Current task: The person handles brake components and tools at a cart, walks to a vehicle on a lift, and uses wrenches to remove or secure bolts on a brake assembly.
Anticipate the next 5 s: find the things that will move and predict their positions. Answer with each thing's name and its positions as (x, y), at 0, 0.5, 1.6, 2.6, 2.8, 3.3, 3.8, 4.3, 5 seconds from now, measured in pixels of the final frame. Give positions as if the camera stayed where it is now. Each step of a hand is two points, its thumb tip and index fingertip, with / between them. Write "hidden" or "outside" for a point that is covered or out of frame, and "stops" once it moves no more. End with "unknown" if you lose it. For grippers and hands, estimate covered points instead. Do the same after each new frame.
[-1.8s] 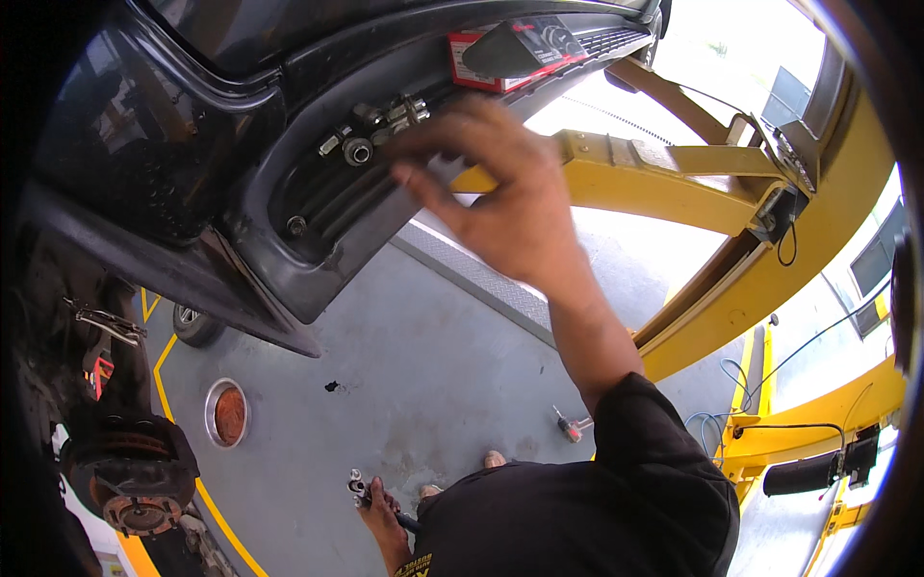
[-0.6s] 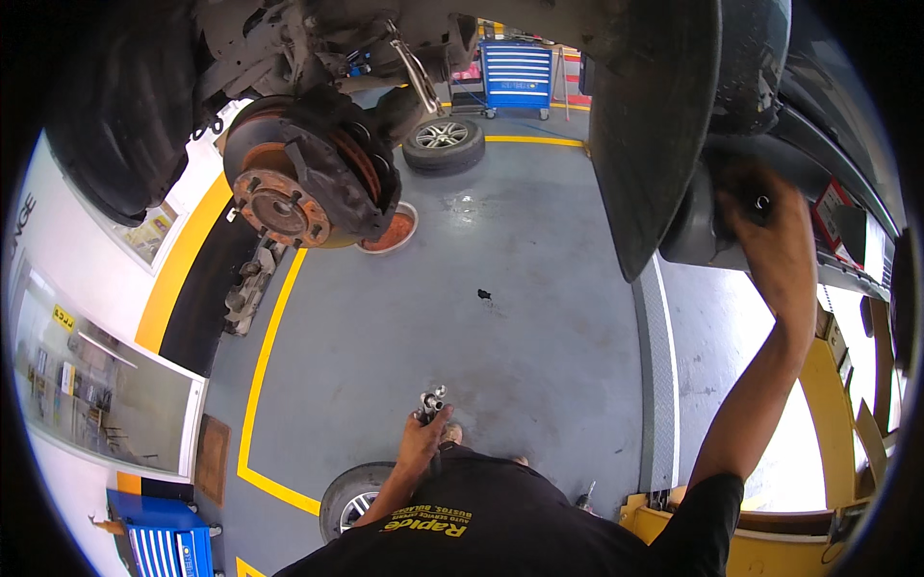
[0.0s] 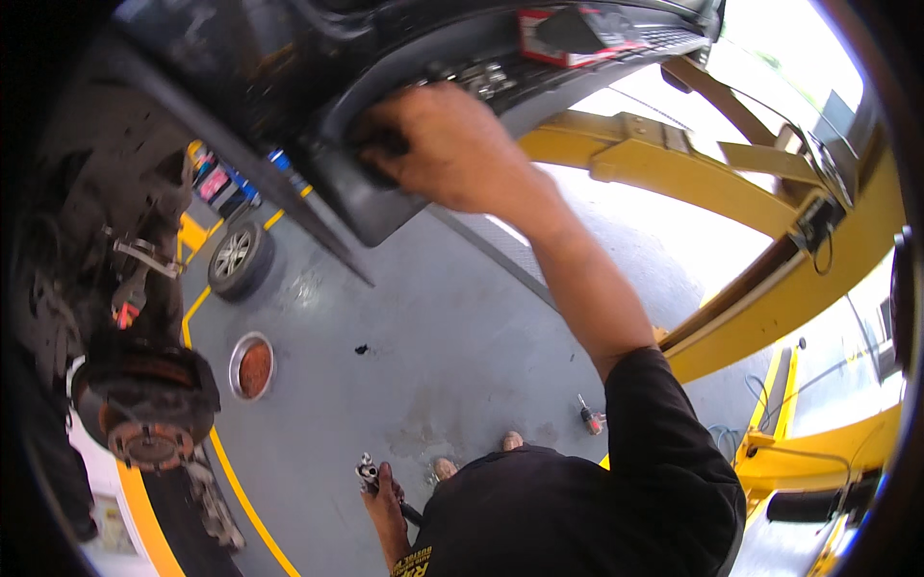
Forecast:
bunch of wrenches and blue-handled ratchet: (374, 480) (375, 470) (379, 462) (50, 359) (66, 357) (78, 287) (84, 297) (80, 303) (81, 313)
short bent metal brake line: hidden hidden (488, 31) (102, 322) (99, 295) (116, 301) (125, 308) (127, 311) (129, 317)
left hand: (384, 464)/(384, 479) (389, 457)/(389, 471) (395, 449)/(392, 462) (67, 339)/(77, 332) (71, 298)/(83, 284) (94, 304)/(80, 286) (99, 302)/(82, 296) (100, 302)/(86, 305) (100, 313)/(85, 321)
right hand: (386, 144)/(379, 122) (525, 65)/(543, 53) (527, 65)/(543, 57) (118, 335)/(125, 323) (116, 302)/(120, 289) (134, 309)/(137, 303) (140, 318)/(142, 315) (138, 314)/(144, 318) (146, 320)/(149, 324)

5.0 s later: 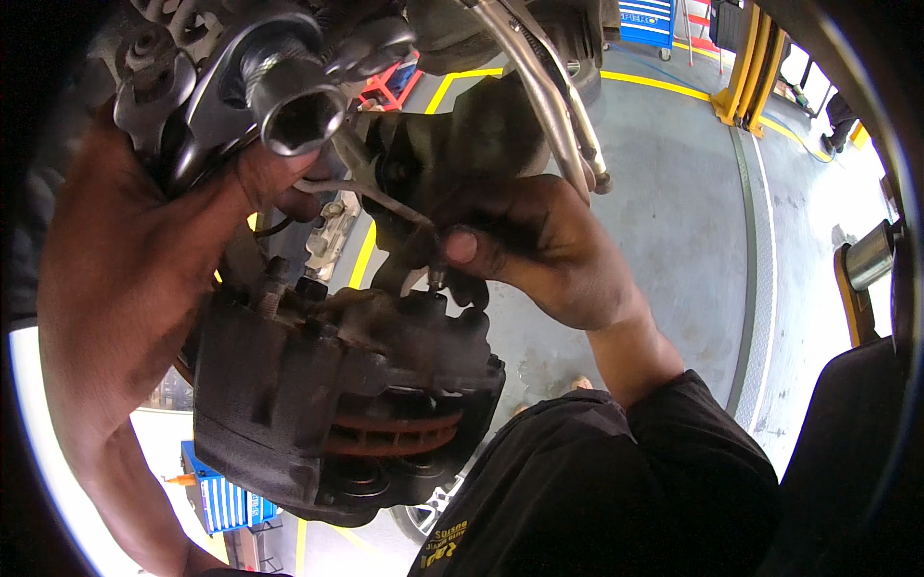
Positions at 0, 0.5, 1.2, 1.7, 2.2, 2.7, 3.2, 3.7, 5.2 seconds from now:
bunch of wrenches and blue-handled ratchet: (214, 123) (209, 124) (197, 134) (192, 133) (192, 139) (169, 136) (145, 128) (141, 118) hidden
short bent metal brake line: (387, 202) (380, 188) (367, 193) (380, 190) (379, 194) (426, 145) (461, 65) outside hidden
left hand: (284, 157)/(235, 130) (277, 154)/(237, 105) (265, 169)/(228, 132) (261, 181)/(213, 150) (237, 197)/(202, 146) (240, 145)/(247, 127) (200, 134)/(210, 140) (210, 161)/(209, 147) (102, 65)/(157, 56)
right hand: (443, 255)/(435, 230) (444, 250)/(445, 233) (401, 246)/(407, 224) (409, 242)/(423, 236) (457, 211)/(445, 177) (521, 158)/(501, 165) (564, 42)/(573, 39) unknown

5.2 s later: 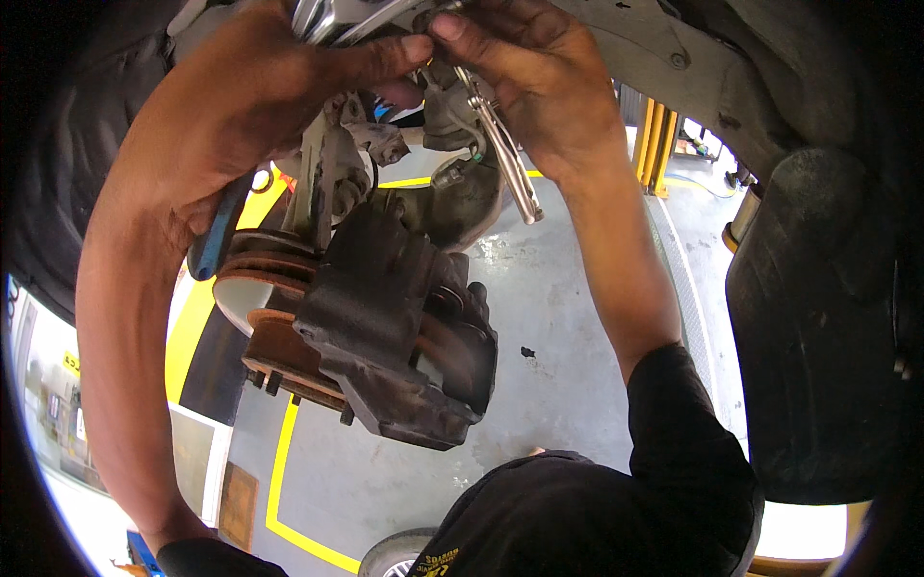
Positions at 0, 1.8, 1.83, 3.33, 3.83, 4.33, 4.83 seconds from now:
bunch of wrenches and blue-handled ratchet: (329, 26) (381, 68) (383, 66) (432, 42) (456, 31) (448, 32) (397, 47)
short bent metal brake line: (440, 50) (435, 146) (437, 141) (473, 131) (449, 120) (460, 121) (454, 138)
left hand: (423, 62)/(386, 73) (408, 93)/(364, 98) (408, 91)/(365, 97) (378, 66)/(355, 66) (414, 44)/(381, 65) (418, 42)/(377, 58) (386, 74)/(343, 81)
right hand: (449, 14)/outside (433, 166)/(444, 130) (435, 163)/(448, 128) (456, 143)/(466, 107) (458, 141)/(457, 115) (463, 140)/(466, 111) (471, 140)/(457, 120)

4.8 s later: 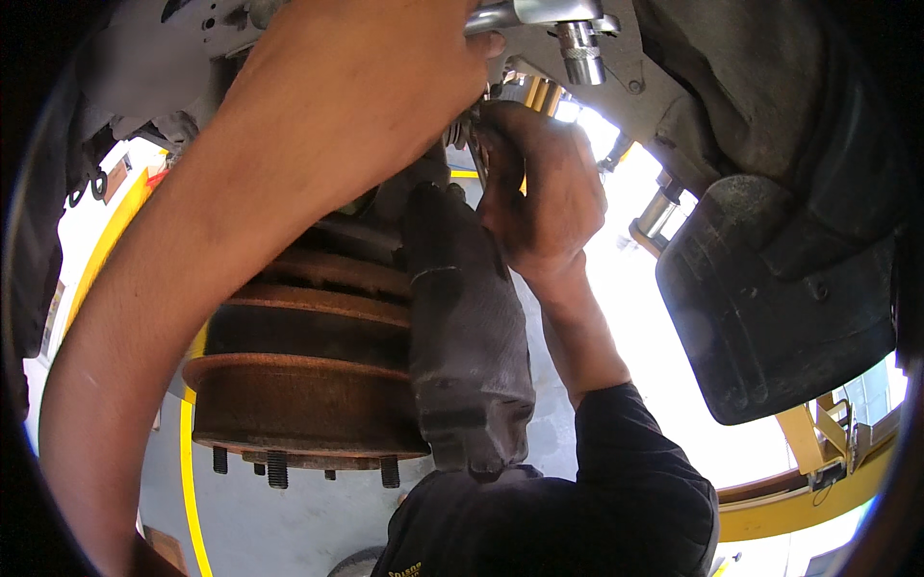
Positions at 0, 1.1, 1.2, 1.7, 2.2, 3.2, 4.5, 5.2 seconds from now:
bunch of wrenches and blue-handled ratchet: (527, 14) (478, 22) (469, 20) (462, 25) (438, 8) (231, 14) outside outside
short bent metal brake line: (476, 130) (523, 134) (525, 133) (504, 151) (533, 168) (432, 261) (416, 276) (418, 258)
left hand: (489, 36)/(412, 19) (469, 42)/(405, 3) (466, 51)/(403, 17) (460, 53)/(409, 29) (438, 46)/(396, 17) (293, 59)/(308, 40) (289, 44)/(282, 18) (308, 52)/(285, 18)
right hand: (486, 135)/(500, 111) (506, 136)/(516, 119) (505, 136)/(511, 119) (468, 151)/(497, 127) (512, 168)/(516, 152) (439, 260)/(425, 243) (414, 280)/(391, 243) (426, 276)/(415, 245)

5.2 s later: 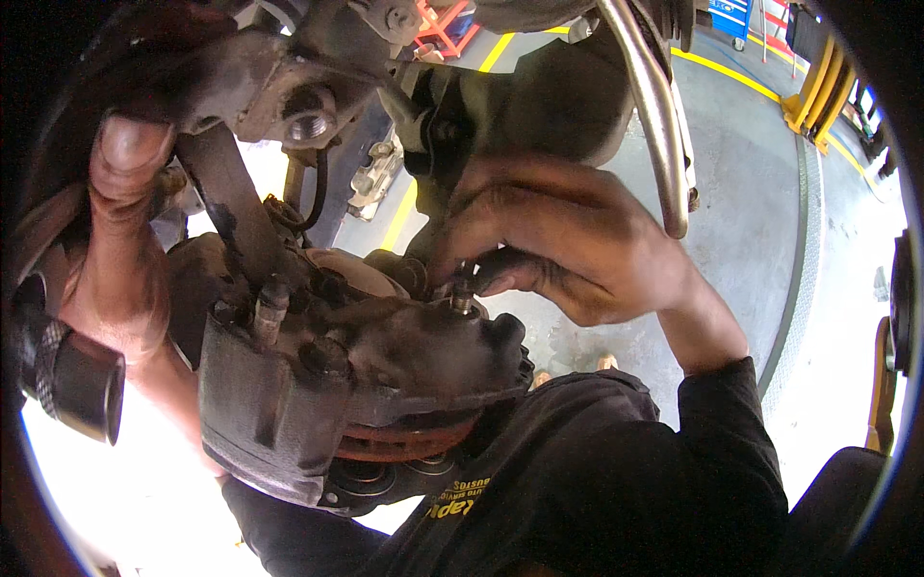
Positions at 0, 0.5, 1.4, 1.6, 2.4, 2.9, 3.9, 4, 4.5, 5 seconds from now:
bunch of wrenches and blue-handled ratchet: (58, 364) (54, 345) (38, 374) hidden (67, 402) outside hidden hidden hidden hidden
short bent metal brake line: (463, 281) (456, 298) (455, 301) (457, 288) (466, 235) (543, 262) outside outside outside outside
left hand: (149, 131)/(153, 64) (141, 134)/(147, 60) (142, 120)/(159, 52) (141, 133)/(153, 67) (186, 109)/(191, 62) (203, 38)/outside unknown
right hand: (475, 305)/(457, 265) (452, 305)/(444, 263) (464, 319)/(441, 273) (451, 335)/(436, 276) (495, 211)/(464, 191) (567, 210)/(524, 193) outside unknown

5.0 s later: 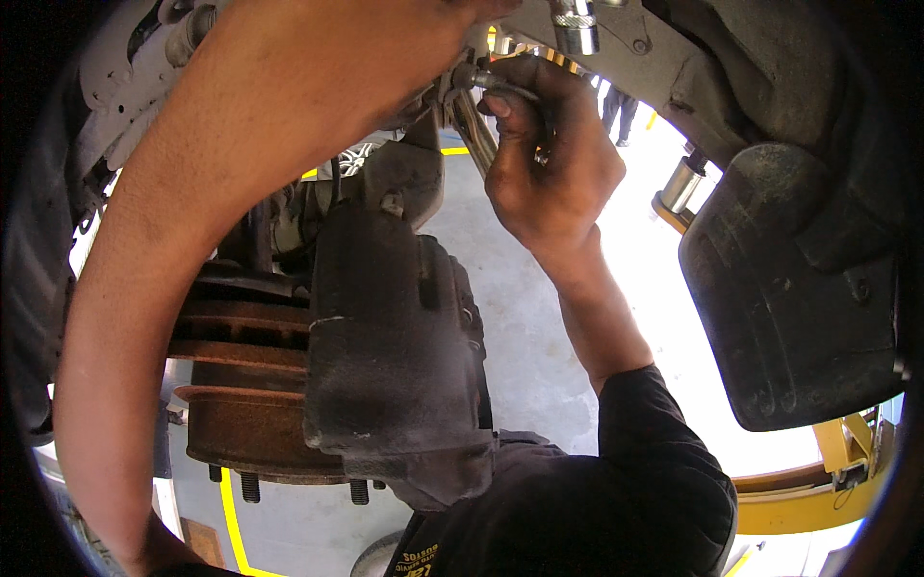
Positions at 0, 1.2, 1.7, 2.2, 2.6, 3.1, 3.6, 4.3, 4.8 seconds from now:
bunch of wrenches and blue-handled ratchet: (572, 23) (561, 41) (546, 56) hidden outside outside outside outside outside
short bent metal brake line: (513, 91) (517, 112) (529, 116) (589, 321) (623, 428) (615, 515) (657, 541) (645, 542) (646, 549)
left hand: outside/(414, 1) (442, 3)/(382, 15) (486, 19)/outside (230, 82)/outside (149, 535)/(133, 501) (566, 557)/(541, 533) outside/(589, 562) (587, 560)/(576, 549) (612, 568)/(603, 551)
right hand: (495, 99)/(514, 73) (485, 118)/(504, 103) (506, 153)/(514, 123) (647, 244)/(597, 231) (669, 374)/(646, 340) (653, 479)/(635, 462) (700, 509)/(683, 491) (702, 512)/(690, 499) (689, 516)/(679, 502)

